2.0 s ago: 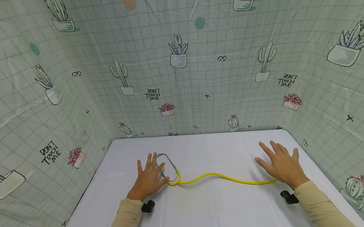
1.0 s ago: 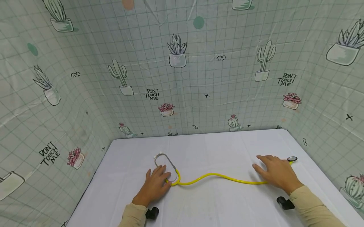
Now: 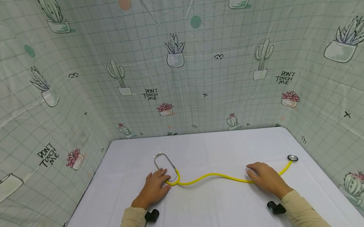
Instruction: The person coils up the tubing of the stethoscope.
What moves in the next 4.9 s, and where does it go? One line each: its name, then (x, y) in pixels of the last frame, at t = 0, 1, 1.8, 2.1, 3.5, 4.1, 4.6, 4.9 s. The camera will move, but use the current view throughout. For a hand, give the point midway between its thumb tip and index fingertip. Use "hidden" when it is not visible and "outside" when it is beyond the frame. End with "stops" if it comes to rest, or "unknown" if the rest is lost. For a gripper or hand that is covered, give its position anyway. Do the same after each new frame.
yellow stethoscope: (214, 174) (211, 161) (217, 157) (217, 157) (219, 163) stops
left hand: (172, 180) (183, 178) (193, 179) (195, 180) (193, 180) (190, 175) (188, 175) (183, 176)
right hand: (246, 168) (234, 169) (227, 165) (224, 163) (220, 160) stops

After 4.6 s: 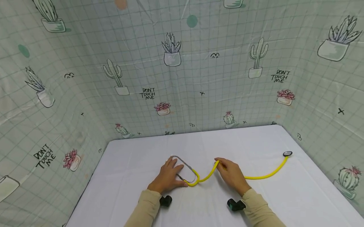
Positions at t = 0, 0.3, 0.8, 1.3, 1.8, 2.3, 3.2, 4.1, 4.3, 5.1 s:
yellow stethoscope: (217, 163) (217, 162) (218, 158) (214, 151) (211, 148) (215, 156) (217, 156) (219, 157) (220, 158) (221, 163)
left hand: (187, 174) (181, 175) (182, 171) (188, 169) (195, 171) (203, 173) (187, 165) (184, 165) (184, 165) (182, 163)
right hand: (216, 160) (216, 161) (220, 159) (215, 164) (206, 164) (205, 166) (208, 163) (212, 165) (213, 165) (215, 171)

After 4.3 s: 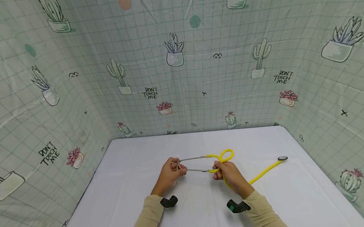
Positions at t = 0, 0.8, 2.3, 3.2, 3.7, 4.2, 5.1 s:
yellow stethoscope: (221, 158) (222, 163) (218, 159) (219, 164) (216, 157) (212, 151) (206, 150)
left hand: (185, 164) (183, 163) (186, 164) (193, 162) (193, 159) (190, 157) (184, 155)
right hand: (214, 165) (216, 171) (220, 147) (210, 153) (209, 157) (206, 161) (204, 170)

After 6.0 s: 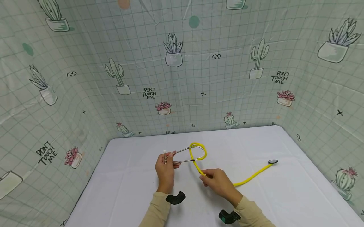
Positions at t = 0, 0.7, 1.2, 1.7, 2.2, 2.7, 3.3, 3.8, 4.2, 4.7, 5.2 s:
yellow stethoscope: (195, 148) (195, 150) (196, 154) (201, 162) (205, 171) (206, 173) (207, 171) (207, 170) (206, 165) (205, 165) (204, 167)
left hand: (173, 152) (174, 154) (176, 156) (183, 158) (187, 162) (189, 165) (188, 164) (188, 163) (186, 159) stops
right hand: (201, 173) (201, 176) (204, 174) (205, 172) (208, 170) (210, 166) (213, 159) (213, 157) (212, 158) (209, 162) (208, 165)

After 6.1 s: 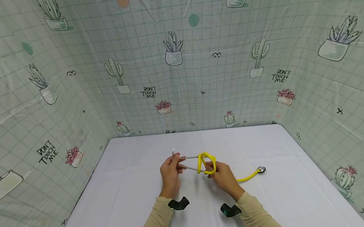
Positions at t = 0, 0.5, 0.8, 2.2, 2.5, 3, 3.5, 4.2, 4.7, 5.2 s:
yellow stethoscope: (201, 163) (200, 160) (198, 157) (197, 156) (198, 156) (200, 159) (198, 160) (199, 163) (203, 170) (207, 176)
left hand: (181, 153) (180, 150) (178, 149) (174, 147) (175, 148) (177, 150) (175, 151) (177, 152) (183, 155) (188, 157)
right hand: (206, 165) (204, 165) (203, 169) (198, 172) (198, 176) (198, 175) (200, 177) (209, 170) (212, 162) (214, 159)

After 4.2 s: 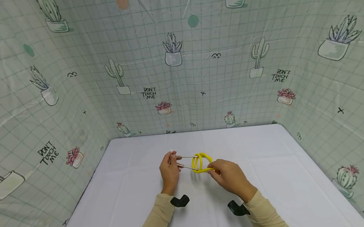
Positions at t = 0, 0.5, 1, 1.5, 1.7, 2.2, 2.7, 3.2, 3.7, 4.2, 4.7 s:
yellow stethoscope: (200, 163) (203, 170) (208, 176) (206, 166) (205, 163) (204, 162) (202, 160) stops
left hand: (178, 152) (183, 155) (189, 157) (186, 153) stops
right hand: (209, 170) (212, 162) (214, 159) (216, 159) (215, 162) (210, 169) (203, 172) (201, 175) (199, 174) (201, 173) (202, 171)

